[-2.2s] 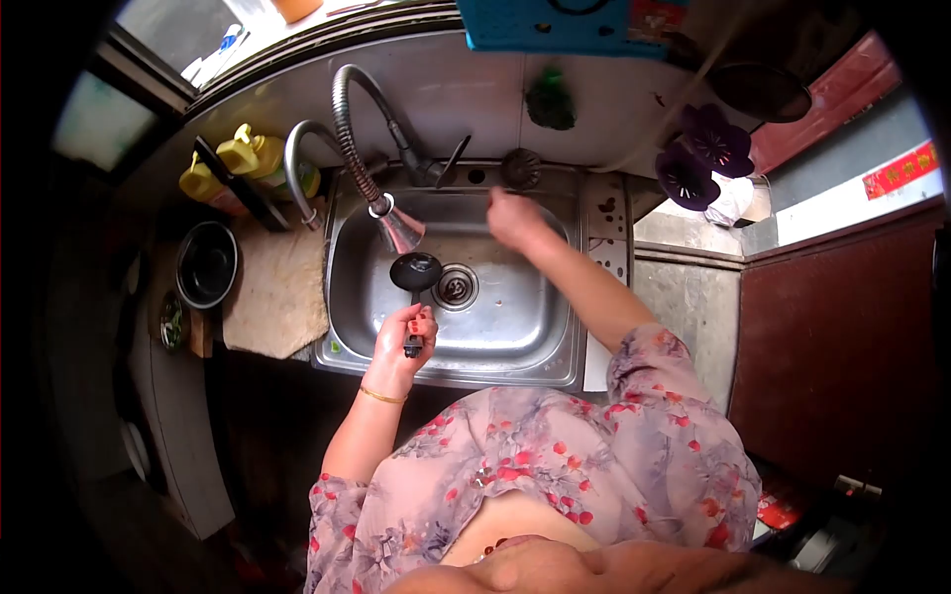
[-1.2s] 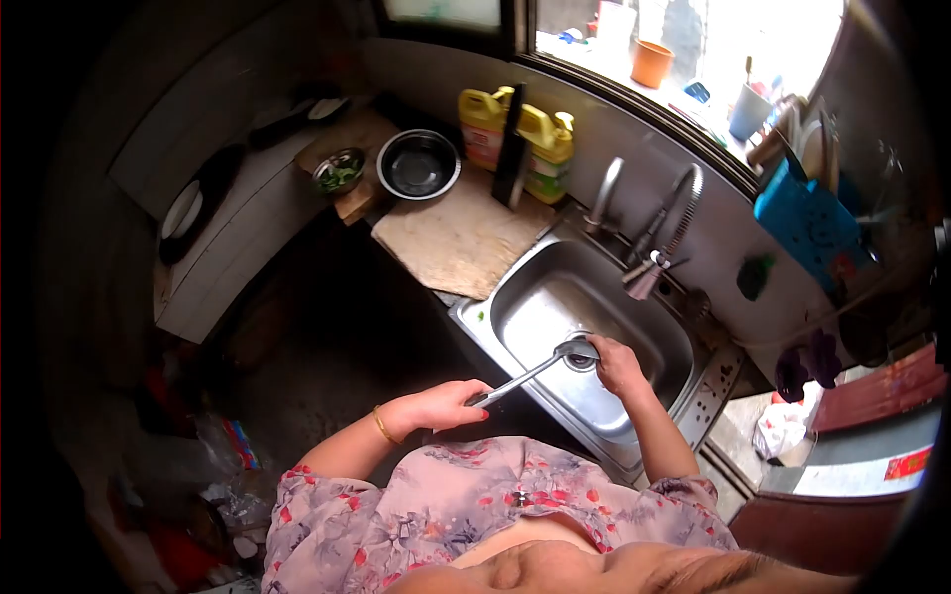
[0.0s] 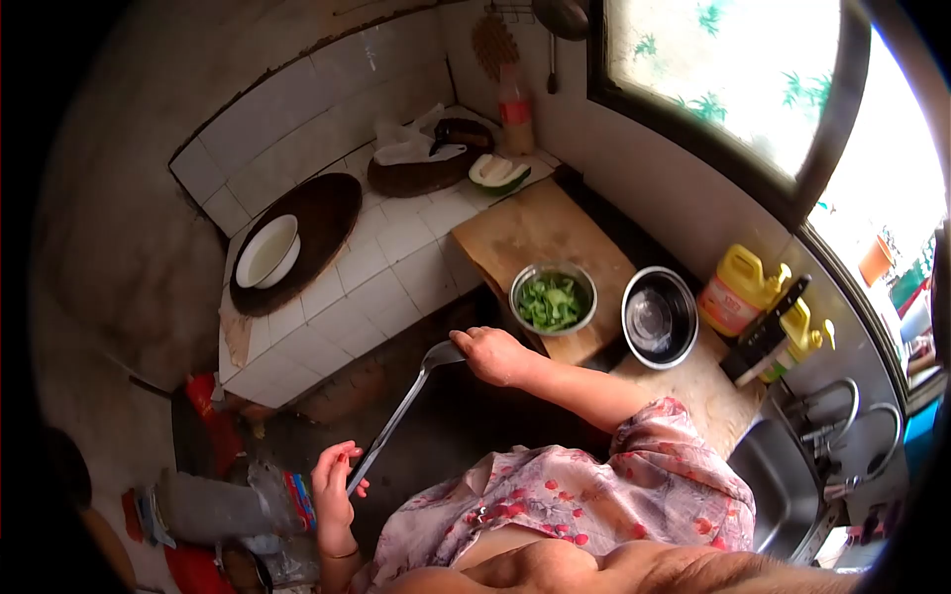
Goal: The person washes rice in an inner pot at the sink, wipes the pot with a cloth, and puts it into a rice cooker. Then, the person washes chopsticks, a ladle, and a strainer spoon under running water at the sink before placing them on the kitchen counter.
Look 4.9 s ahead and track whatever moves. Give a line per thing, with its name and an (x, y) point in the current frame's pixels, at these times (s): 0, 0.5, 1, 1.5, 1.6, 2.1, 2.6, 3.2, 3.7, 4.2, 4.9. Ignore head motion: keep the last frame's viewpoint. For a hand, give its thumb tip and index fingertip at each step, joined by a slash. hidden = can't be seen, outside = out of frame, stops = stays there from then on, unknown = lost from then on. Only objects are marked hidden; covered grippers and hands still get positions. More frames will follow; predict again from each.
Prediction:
steel ladle: (412, 394) (436, 250) (522, 99) (542, 83) (545, 82) (543, 80) (545, 82) (539, 85) (539, 85) hidden hidden
left hand: (341, 457)/(350, 447) (352, 270)/(371, 268) (345, 190)/(360, 196) (350, 193)/(361, 198) (349, 194)/(360, 199) (349, 195)/(360, 200) (350, 196)/(361, 201) (356, 199)/(367, 205) (407, 218)/(416, 224) (447, 359)/(459, 362) (557, 581)/(564, 578)
right hand: (471, 354)/(459, 337) (499, 230)/(492, 221) (531, 128)/(536, 123) (540, 110)/(547, 105) (541, 109)/(549, 104) (540, 107)/(546, 104) (542, 110)/(548, 106) (543, 124)/(552, 125) (482, 199)/(481, 196) (491, 574)/(503, 579) outside/(376, 590)

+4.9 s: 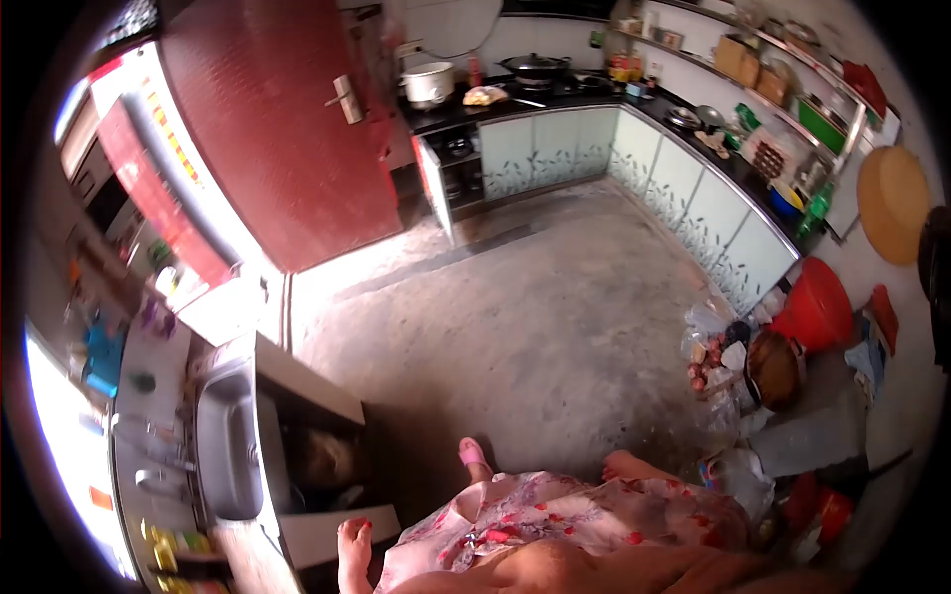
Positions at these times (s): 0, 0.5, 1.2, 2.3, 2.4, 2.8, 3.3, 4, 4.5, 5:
beige cloth: (713, 143) (713, 143) (713, 143) (713, 143) (713, 143) (711, 143) (652, 105) (610, 93) (627, 89) (632, 93)
left hand: (365, 528)/(363, 524) (364, 361)/(365, 360) (482, 208)/(479, 211) (565, 123)/(563, 127) (573, 124)/(571, 127) (598, 117)/(594, 120) (632, 92)/(636, 100) (605, 87)/(612, 90) (623, 82)/(628, 87) (625, 86)/(629, 91)
right hand: (602, 462)/(600, 467) (576, 352)/(571, 356) (627, 309)/(629, 313) (686, 150)/(691, 148) (694, 141)/(699, 138) (706, 143)/(708, 139) (652, 99)/(651, 99) (608, 81)/(608, 82) (631, 88)/(634, 93) (669, 108)/(672, 110)

